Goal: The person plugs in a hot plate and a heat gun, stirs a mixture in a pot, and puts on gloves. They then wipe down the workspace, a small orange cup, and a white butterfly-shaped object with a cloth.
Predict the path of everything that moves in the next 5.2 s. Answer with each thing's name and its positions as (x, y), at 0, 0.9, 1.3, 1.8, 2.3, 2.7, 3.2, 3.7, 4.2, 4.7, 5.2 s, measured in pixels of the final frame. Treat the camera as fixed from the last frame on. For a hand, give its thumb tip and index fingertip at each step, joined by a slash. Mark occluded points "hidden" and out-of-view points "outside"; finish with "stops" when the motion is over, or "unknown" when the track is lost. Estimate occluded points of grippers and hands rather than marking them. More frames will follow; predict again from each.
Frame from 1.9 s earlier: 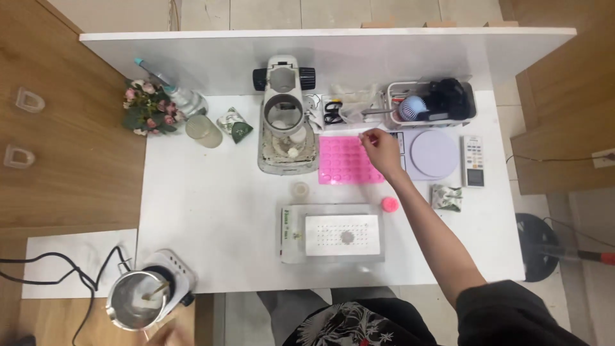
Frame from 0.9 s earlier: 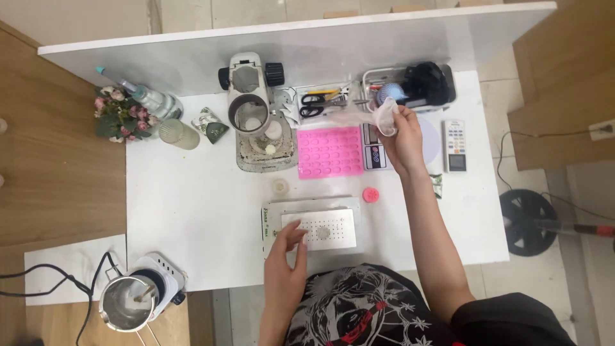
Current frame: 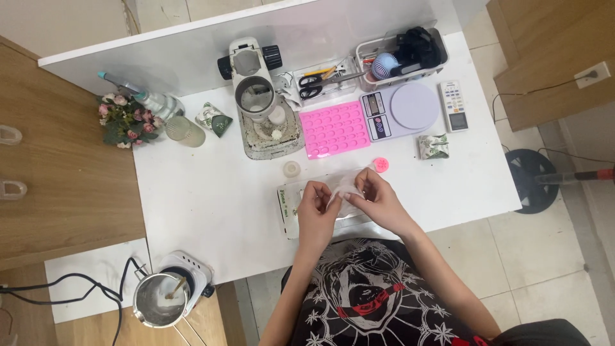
translucent disposable glove: (346, 188) (345, 169) (364, 180) (353, 179) (349, 182) (343, 168) (345, 171) (354, 167) (359, 152) (357, 156) (364, 165)
left hand: (339, 196)/(328, 196) (351, 203)/(340, 175) (306, 203)/(339, 179) (338, 167)/(306, 119) (327, 162)/(329, 127) (290, 153)/(301, 125) (384, 201)/(359, 169) (362, 189)/(365, 192) (375, 194)/(383, 173) (381, 176)/(378, 170) (361, 178)/(365, 154)
right hand: (347, 198)/(361, 192) (353, 190)/(362, 189) (378, 187)/(387, 200) (379, 195)/(387, 207) (372, 199)/(390, 210) (388, 179)/(399, 181) (373, 170)/(390, 170) (377, 188)/(377, 182) (386, 179)/(374, 168) (392, 173)/(384, 161) (368, 178)/(368, 166)

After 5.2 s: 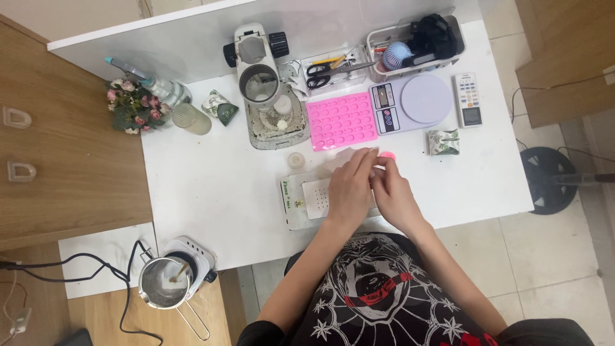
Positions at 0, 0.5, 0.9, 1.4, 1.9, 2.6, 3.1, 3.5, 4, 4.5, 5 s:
translucent disposable glove: (370, 161) (362, 156) (361, 159) (366, 160) (378, 140) (391, 128) (387, 147) (383, 150) (394, 146) (386, 147) (379, 149)
left hand: (367, 174)/(372, 151) (381, 191)/(396, 160) (386, 192)/(400, 165) (386, 201)/(403, 180) (383, 189)/(385, 179) (381, 179)/(374, 179) (383, 191)/(377, 193) (384, 172)/(371, 163) (382, 170)/(374, 170) (384, 179)/(373, 176) (372, 186)/(367, 183)
right hand: (374, 174)/(375, 163) (398, 161)/(379, 154) (391, 159)/(366, 160) (381, 152)/(360, 149) (399, 142)/(378, 134) (396, 132)/(390, 116) (394, 141)/(382, 137) (381, 149)/(370, 142) (411, 143)/(397, 135) (410, 142)/(383, 134) (407, 148)/(383, 131)

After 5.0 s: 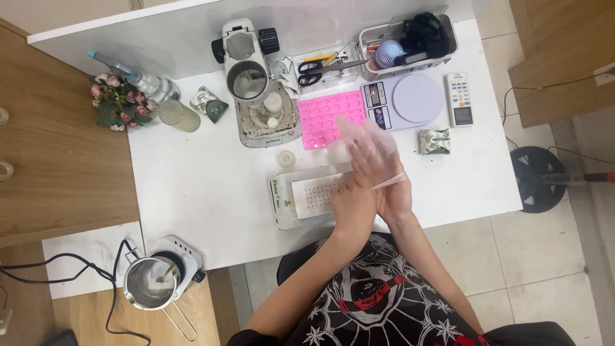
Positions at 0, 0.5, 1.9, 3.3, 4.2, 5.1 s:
translucent disposable glove: (370, 152) (387, 159) (377, 140) (376, 130) (389, 122) (401, 118)
left hand: (363, 188)/(358, 186) (362, 156)/(362, 144) (388, 190)/(373, 155) (385, 173)/(391, 168) (382, 154)/(379, 152) (381, 173)/(378, 172)
right hand: (398, 151)/(373, 133) (422, 152)/(383, 134) (403, 140)/(379, 117) (388, 140)/(380, 126) (418, 115)/(373, 100) (436, 105)/(408, 86)

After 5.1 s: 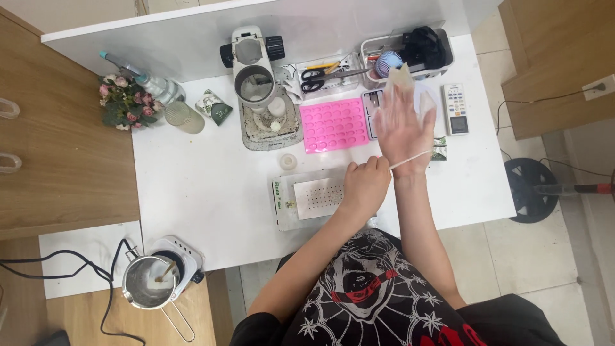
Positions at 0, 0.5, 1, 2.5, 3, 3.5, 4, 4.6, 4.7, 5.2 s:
translucent disposable glove: (402, 120) (385, 147) (377, 147) (376, 154) (378, 154) (387, 150) (388, 149) (396, 131) (397, 130) (397, 122)
left hand: (382, 174)/(380, 172) (358, 163)/(335, 143) (341, 122)/(340, 129) (359, 105)/(357, 100) (359, 107)/(358, 100) (369, 138)/(355, 99) (367, 113)/(361, 108) (403, 191)/(402, 152) (400, 198)/(405, 170) (395, 165)/(387, 151)
right hand: (436, 108)/(408, 89) (410, 123)/(372, 117) (396, 121)/(355, 118) (402, 131)/(360, 121) (404, 130)/(363, 119) (419, 126)/(375, 112) (419, 124)/(370, 113) (428, 121)/(393, 98) (424, 115)/(399, 97) (409, 114)/(394, 102)

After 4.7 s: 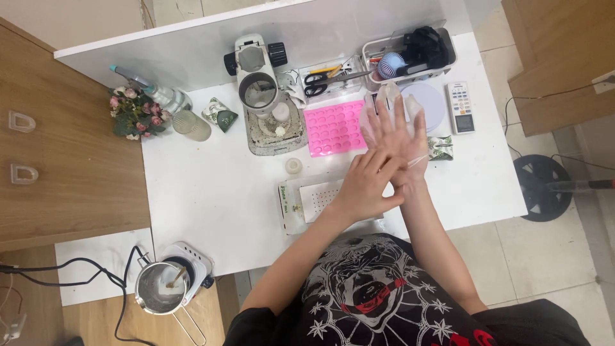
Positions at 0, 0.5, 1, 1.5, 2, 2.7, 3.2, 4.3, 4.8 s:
translucent disposable glove: (396, 130) (396, 122) (401, 126) (407, 131) (413, 136) (432, 119) (446, 117) (395, 149) (399, 137)
left hand: (401, 197)/(405, 169) (395, 164)/(387, 151) (385, 158)/(387, 153) (397, 151)/(391, 150) (427, 176)/(435, 179) (405, 158)/(402, 130) (413, 183)/(406, 181) (359, 86)/(355, 95) (430, 204)/(414, 148)
right hand: (423, 113)/(397, 96) (409, 113)/(393, 102) (408, 111)/(397, 98) (414, 117)/(403, 109) (426, 117)/(406, 110) (481, 97)/(449, 71) (495, 93)/(473, 58) (428, 109)/(381, 83) (432, 113)/(391, 86)

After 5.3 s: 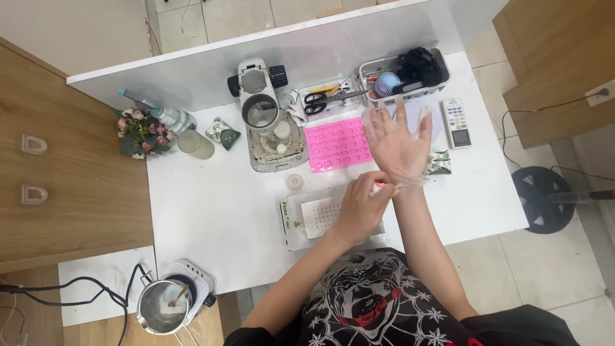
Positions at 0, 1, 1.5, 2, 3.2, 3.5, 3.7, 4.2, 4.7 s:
translucent disposable glove: (400, 146) (398, 154) (411, 153) (404, 144) (396, 150) (400, 148) (401, 146) (387, 159) (360, 185)
left hand: (393, 197)/(393, 187) (386, 180)/(374, 171) (378, 189)/(377, 182) (394, 166)/(380, 166) (417, 206)/(421, 200) (421, 212)/(424, 209) (407, 212)/(407, 210) (412, 243)/(416, 240) (399, 271)/(404, 265)
right hand: (430, 115)/(398, 97) (422, 130)/(404, 123) (443, 127)/(430, 119) (416, 115)/(413, 98) (388, 124)/(387, 110) (435, 111)/(383, 104) (435, 109)/(393, 91) (409, 125)/(373, 105) (381, 145)/(340, 135)

